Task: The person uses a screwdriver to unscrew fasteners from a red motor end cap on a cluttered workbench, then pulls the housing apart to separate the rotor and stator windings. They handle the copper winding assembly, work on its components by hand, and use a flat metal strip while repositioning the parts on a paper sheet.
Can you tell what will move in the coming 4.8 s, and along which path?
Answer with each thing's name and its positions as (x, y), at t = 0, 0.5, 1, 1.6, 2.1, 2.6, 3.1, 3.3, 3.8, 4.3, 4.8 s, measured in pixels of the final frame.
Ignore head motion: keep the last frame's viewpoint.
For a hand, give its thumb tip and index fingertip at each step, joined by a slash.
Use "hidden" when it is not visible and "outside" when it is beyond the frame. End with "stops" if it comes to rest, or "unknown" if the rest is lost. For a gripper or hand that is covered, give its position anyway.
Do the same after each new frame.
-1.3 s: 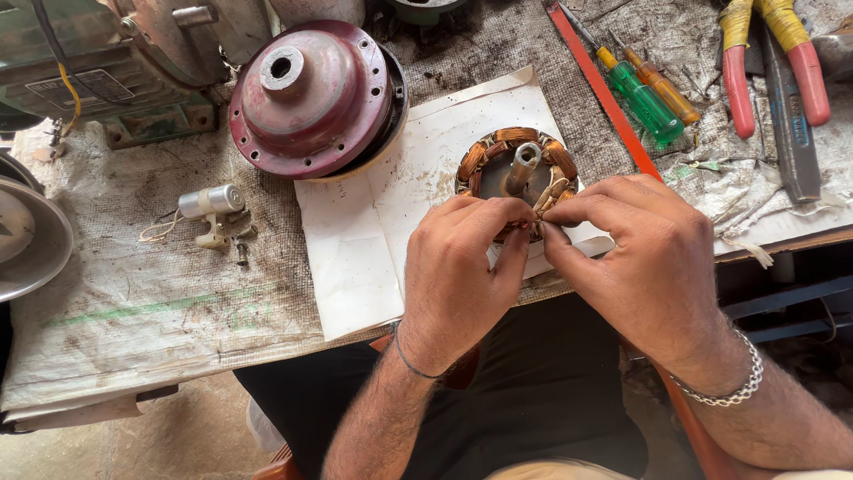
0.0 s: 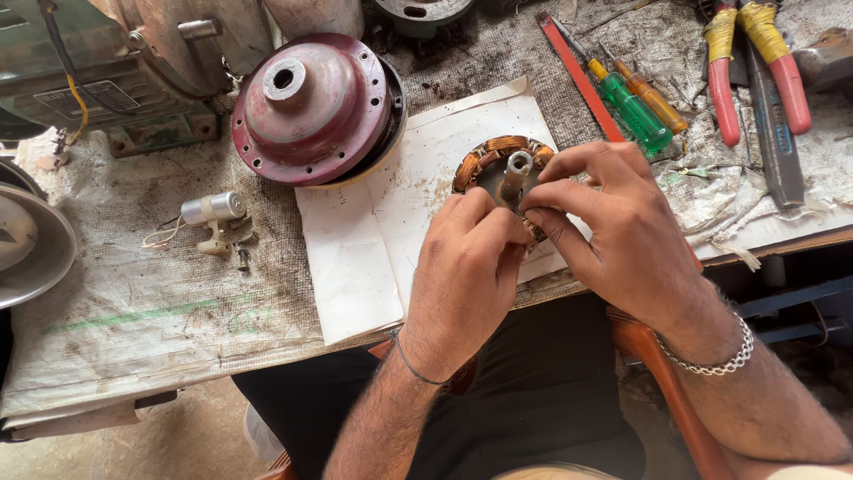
left hand: (520, 247)/(522, 237) (504, 251)/(505, 247) (504, 252)/(502, 247) (507, 254)/(505, 242) (507, 250)/(505, 237) (513, 242)/(514, 232) (511, 232)/(515, 222) (515, 227)/(508, 218) (515, 233)/(515, 224) (523, 237)/(524, 211) (516, 230)/(516, 215)
right hand: (536, 217)/(534, 198) (517, 211)/(527, 195) (532, 222)/(525, 206) (543, 235)/(518, 212) (535, 239)/(531, 212) (545, 229)/(538, 214) (577, 235)/(548, 223) (558, 222)/(554, 204) (541, 227)/(543, 211) (546, 233)/(550, 204) (545, 240)/(546, 215)

